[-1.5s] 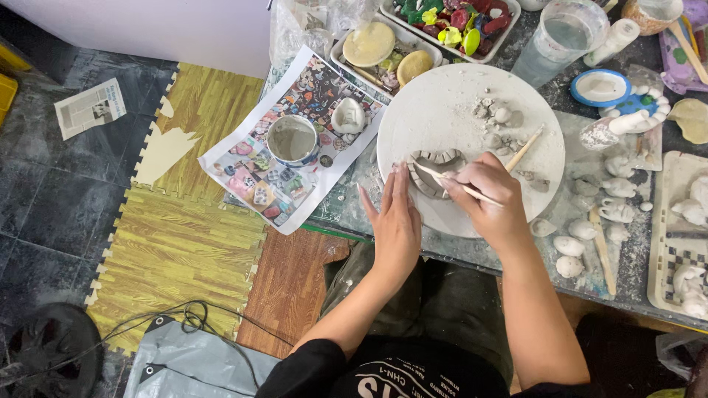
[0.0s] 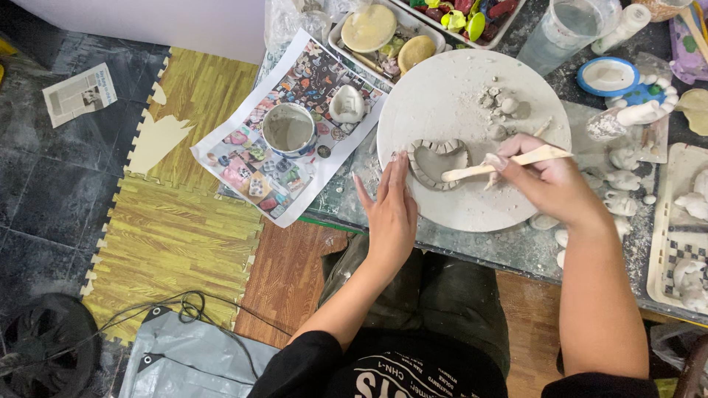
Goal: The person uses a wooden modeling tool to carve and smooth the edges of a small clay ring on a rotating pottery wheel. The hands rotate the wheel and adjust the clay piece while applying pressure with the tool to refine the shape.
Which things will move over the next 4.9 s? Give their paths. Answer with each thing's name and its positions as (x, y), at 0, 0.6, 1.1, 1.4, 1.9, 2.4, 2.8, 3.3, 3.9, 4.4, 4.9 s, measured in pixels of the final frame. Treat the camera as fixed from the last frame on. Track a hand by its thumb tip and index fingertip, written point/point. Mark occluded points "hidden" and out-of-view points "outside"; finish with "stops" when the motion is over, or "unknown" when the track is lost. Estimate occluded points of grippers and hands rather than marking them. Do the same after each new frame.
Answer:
flat wooden modeling tool: (507, 164) (557, 231) (564, 235) (564, 234) (593, 230) (555, 249) (530, 240) (518, 239) (522, 249) (514, 238) (521, 237)
heart-shaped clay ring: (438, 164) (437, 162) (451, 176) (460, 176) stops
left hand: (407, 196)/(399, 158) (413, 190)/(394, 147) (452, 213)/(424, 136) (464, 211)/(446, 131) (479, 204)/(463, 134) (474, 210)/(467, 138) stops
right hand: (497, 166)/(495, 167) (539, 201)/(575, 174) (585, 242)/(567, 188) (573, 253)/(585, 186) (570, 243)/(568, 198) (528, 227)/(534, 216) (509, 223)/(525, 222) (501, 219)/(517, 219) (503, 226)/(516, 228) (497, 216)/(509, 216) (503, 217)/(517, 218)

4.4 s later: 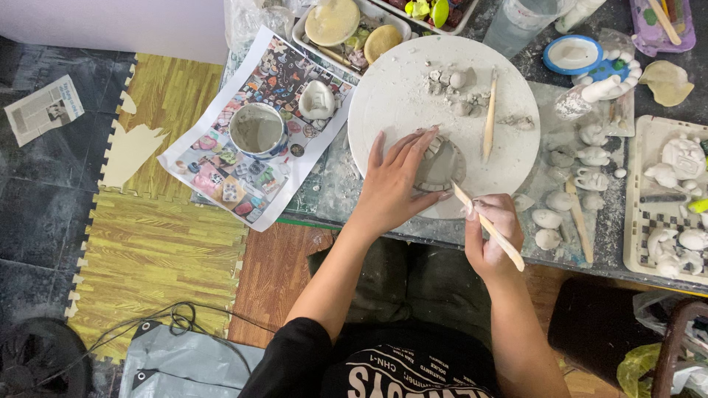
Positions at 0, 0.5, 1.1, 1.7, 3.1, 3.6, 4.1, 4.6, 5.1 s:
flat wooden modeling tool: (488, 226) (494, 224) (491, 225) (582, 224) (509, 151) (454, 142) (448, 144) (474, 137) (505, 192)
heart-shaped clay ring: (435, 165) (436, 166) (436, 165) (417, 160) (407, 149) (407, 149) (407, 149) (407, 149) (411, 157)
left hand: (448, 198)/(432, 128) (447, 199)/(432, 128) (448, 198)/(433, 128) (410, 194)/(394, 130) (410, 189)/(370, 132) (408, 191)/(369, 133) (407, 191)/(370, 133) (410, 191)/(371, 134) (385, 178)/(361, 141)
right hand: (470, 205)/(481, 204) (476, 206)/(489, 206) (475, 210)/(485, 209) (563, 207)/(567, 211) (496, 148)/(491, 149) (439, 153)/(440, 150) (433, 154)/(435, 152) (450, 145)/(454, 147) (514, 176)/(505, 159)

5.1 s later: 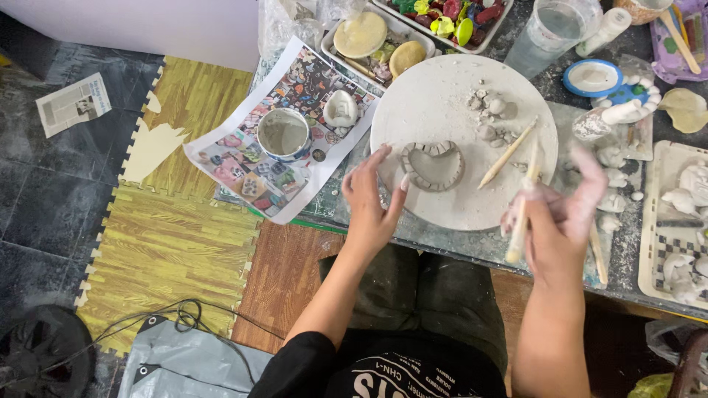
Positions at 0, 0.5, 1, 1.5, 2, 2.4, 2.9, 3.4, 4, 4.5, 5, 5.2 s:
flat wooden modeling tool: (524, 205) (557, 223) (522, 233) (497, 235) (500, 247) (496, 243) (504, 243) (505, 244) (498, 239) (501, 246) (492, 240) (488, 250)
heart-shaped clay ring: (433, 166) (440, 171) (452, 175) (454, 176) (454, 176) (463, 179) (465, 180) stops
left hand: (405, 185)/(384, 148) (414, 185)/(404, 148) (451, 214)/(426, 149) (455, 215)/(432, 155) (449, 218)/(431, 156) (437, 217)/(433, 166) (439, 217)/(434, 168) (440, 217)/(434, 168) (440, 216)/(433, 168) (441, 218)/(435, 169) stops
right hand: (534, 190)/(525, 173) (536, 212)/(523, 210) (499, 217)/(507, 218) (481, 212)/(490, 213) (485, 222)/(495, 224) (481, 217)/(491, 223) (491, 214)/(497, 220) (492, 219)/(499, 225) (486, 217)/(493, 220) (489, 223)/(496, 228) (482, 217)/(490, 221) (479, 226)/(488, 231)

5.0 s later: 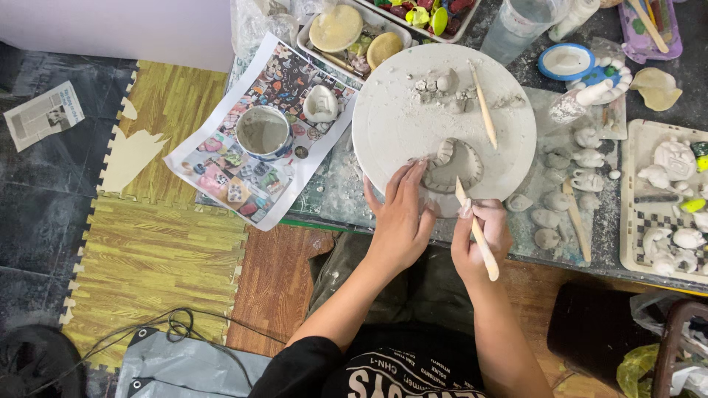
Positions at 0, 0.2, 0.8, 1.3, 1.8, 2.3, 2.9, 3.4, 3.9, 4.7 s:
flat wooden modeling tool: (477, 228) (473, 238) (477, 230) (517, 251) (528, 213) (475, 204) (452, 201) (471, 200) (468, 192) (480, 183)
heart-shaped clay ring: (452, 168) (452, 167) (453, 168) (432, 167) (408, 147) stops
left hand: (430, 211)/(419, 162) (430, 211)/(419, 162) (432, 211)/(421, 163) (394, 192)/(401, 150) (381, 177)/(373, 142) (404, 190)/(371, 136) stops
right hand: (466, 205)/(474, 209) (464, 215)/(472, 219) (466, 207)/(476, 211) (503, 226)/(513, 229) (512, 203)/(520, 201) (464, 197)/(470, 199) (441, 194)/(448, 192) (460, 194)/(467, 191) (454, 187)/(459, 184) (467, 178)/(471, 175)

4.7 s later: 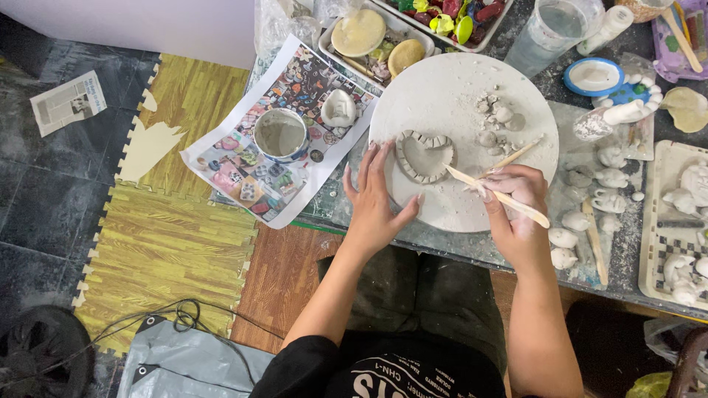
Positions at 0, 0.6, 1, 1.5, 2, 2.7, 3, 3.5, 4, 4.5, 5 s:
flat wooden modeling tool: (497, 196) (515, 203) (534, 190) (562, 204) (633, 212) (539, 172) (537, 174) (533, 174) stops
heart-shaped clay ring: (425, 156) (425, 156) (426, 159) (429, 165) (477, 176) (484, 175) stops
left hand: (418, 201)/(386, 146) (419, 201)/(385, 146) (423, 206)/(386, 152) (397, 171)/(394, 141) (443, 161)/(457, 135) (464, 159)/(472, 129) stops
right hand: (483, 189)/(488, 187) (498, 196)/(506, 195) (516, 181)/(523, 180) (576, 195)/(577, 196) (608, 207)/(589, 207) (526, 169)/(523, 174) (518, 172)/(515, 175) stops

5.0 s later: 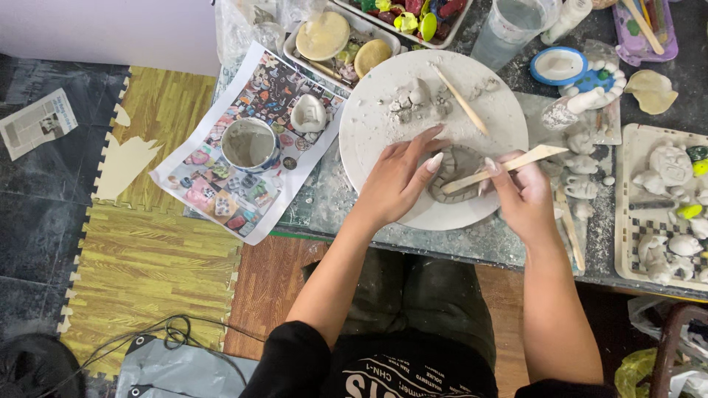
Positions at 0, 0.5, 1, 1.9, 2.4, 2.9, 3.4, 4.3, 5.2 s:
flat wooden modeling tool: (504, 168) (530, 157) (522, 161) (505, 161) (520, 161) (530, 154) (513, 159) (507, 139) (503, 211)
right hand: (490, 165)/(488, 169) (519, 153)/(514, 159) (505, 157)/(503, 162) (489, 161)/(489, 159) (504, 159)/(501, 161) (515, 154)/(511, 156) (499, 164)/(495, 163) (492, 145)/(493, 142) (488, 186)/(498, 206)

